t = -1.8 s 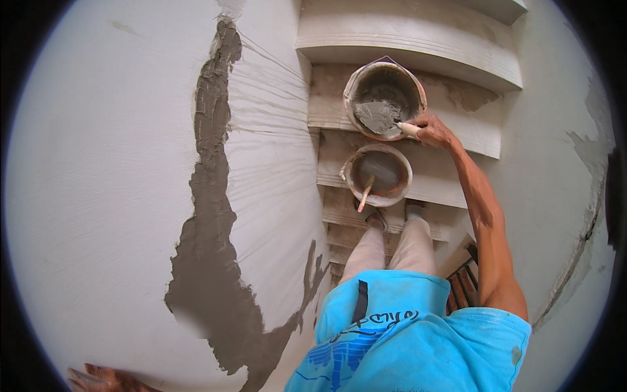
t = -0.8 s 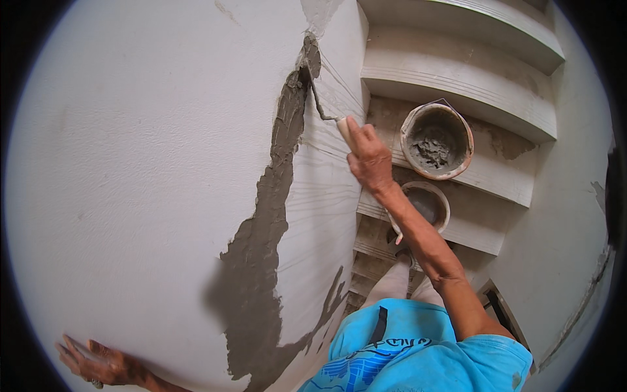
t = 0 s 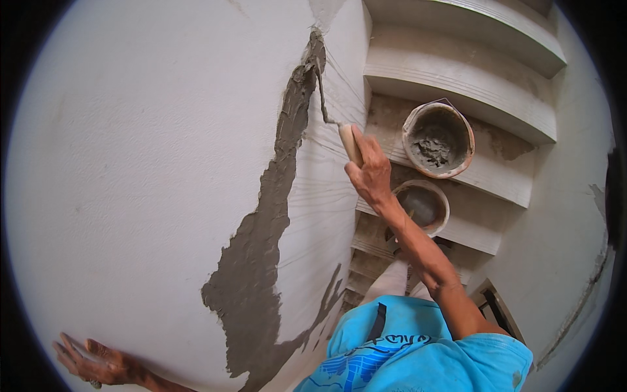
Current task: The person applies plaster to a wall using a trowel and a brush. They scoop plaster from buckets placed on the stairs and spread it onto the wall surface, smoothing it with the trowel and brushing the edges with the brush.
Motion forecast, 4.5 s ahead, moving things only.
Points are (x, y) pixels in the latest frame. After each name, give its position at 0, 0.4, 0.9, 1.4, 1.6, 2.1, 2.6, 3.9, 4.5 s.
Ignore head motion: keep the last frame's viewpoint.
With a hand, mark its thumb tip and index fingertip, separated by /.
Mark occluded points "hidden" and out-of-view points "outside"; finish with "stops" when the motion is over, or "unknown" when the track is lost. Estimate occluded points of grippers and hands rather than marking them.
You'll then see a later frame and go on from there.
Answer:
metal trowel with wooden handle: (328, 117) (318, 148) (331, 92) (325, 135) (336, 101) (334, 139) (329, 77) (341, 82) (338, 82)
right hand: (354, 165)/(355, 127) (347, 192)/(345, 156) (354, 137)/(358, 101) (361, 171)/(354, 137) (364, 146)/(362, 111) (372, 169)/(365, 137) (354, 119)/(353, 84) (364, 122)/(363, 90) (361, 122)/(360, 89)

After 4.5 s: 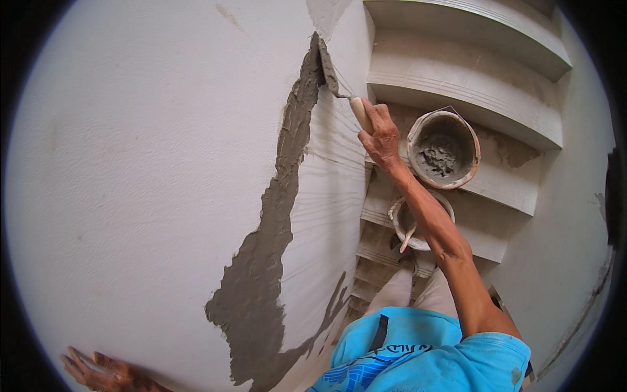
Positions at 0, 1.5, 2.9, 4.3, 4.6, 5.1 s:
metal trowel with wooden handle: (340, 92) (314, 162) (329, 172) (336, 149) (318, 132) (335, 161)
right hand: (364, 134)/(363, 100) (351, 195)/(344, 165) (364, 205)/(359, 177) (359, 189)/(360, 159) (339, 178)/(343, 144) (359, 203)/(361, 170)

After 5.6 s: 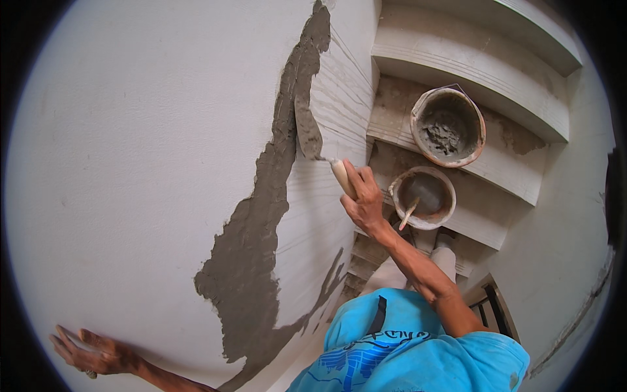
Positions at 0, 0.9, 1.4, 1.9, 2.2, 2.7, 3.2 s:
metal trowel with wooden handle: (319, 155) (325, 158) (321, 192) (315, 204) (307, 164) (313, 167) (314, 186)
right hand: (350, 192)/(349, 158) (351, 199)/(350, 169) (349, 226)/(346, 196) (346, 232)/(339, 203) (338, 207)/(334, 174) (341, 207)/(336, 175) (344, 219)/(336, 190)

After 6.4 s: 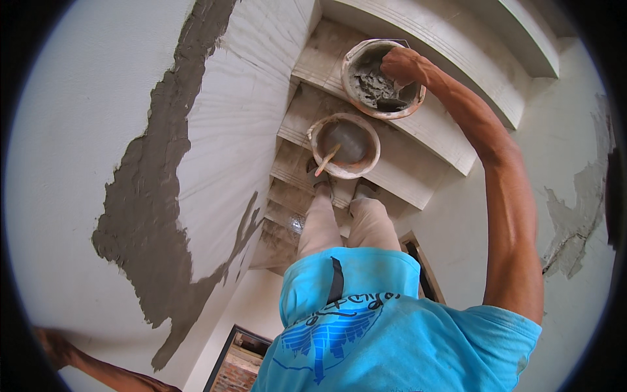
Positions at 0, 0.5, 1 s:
metal trowel with wooden handle: (394, 94) (402, 88) (333, 129)
right hand: (403, 77)/(398, 74) (434, 87)/(425, 81) (368, 160)/(353, 151)

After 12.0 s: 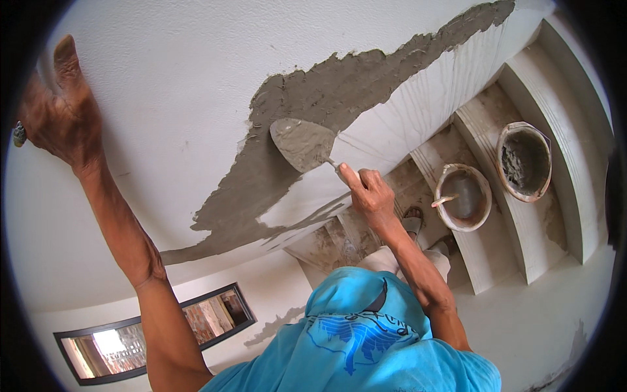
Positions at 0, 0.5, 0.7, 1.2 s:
metal trowel with wooden handle: (319, 157) (348, 183) (395, 191) (464, 216)
right hand: (361, 184)/(343, 166) (386, 207)/(367, 187) (418, 226)/(412, 196) (467, 245)/(468, 224)

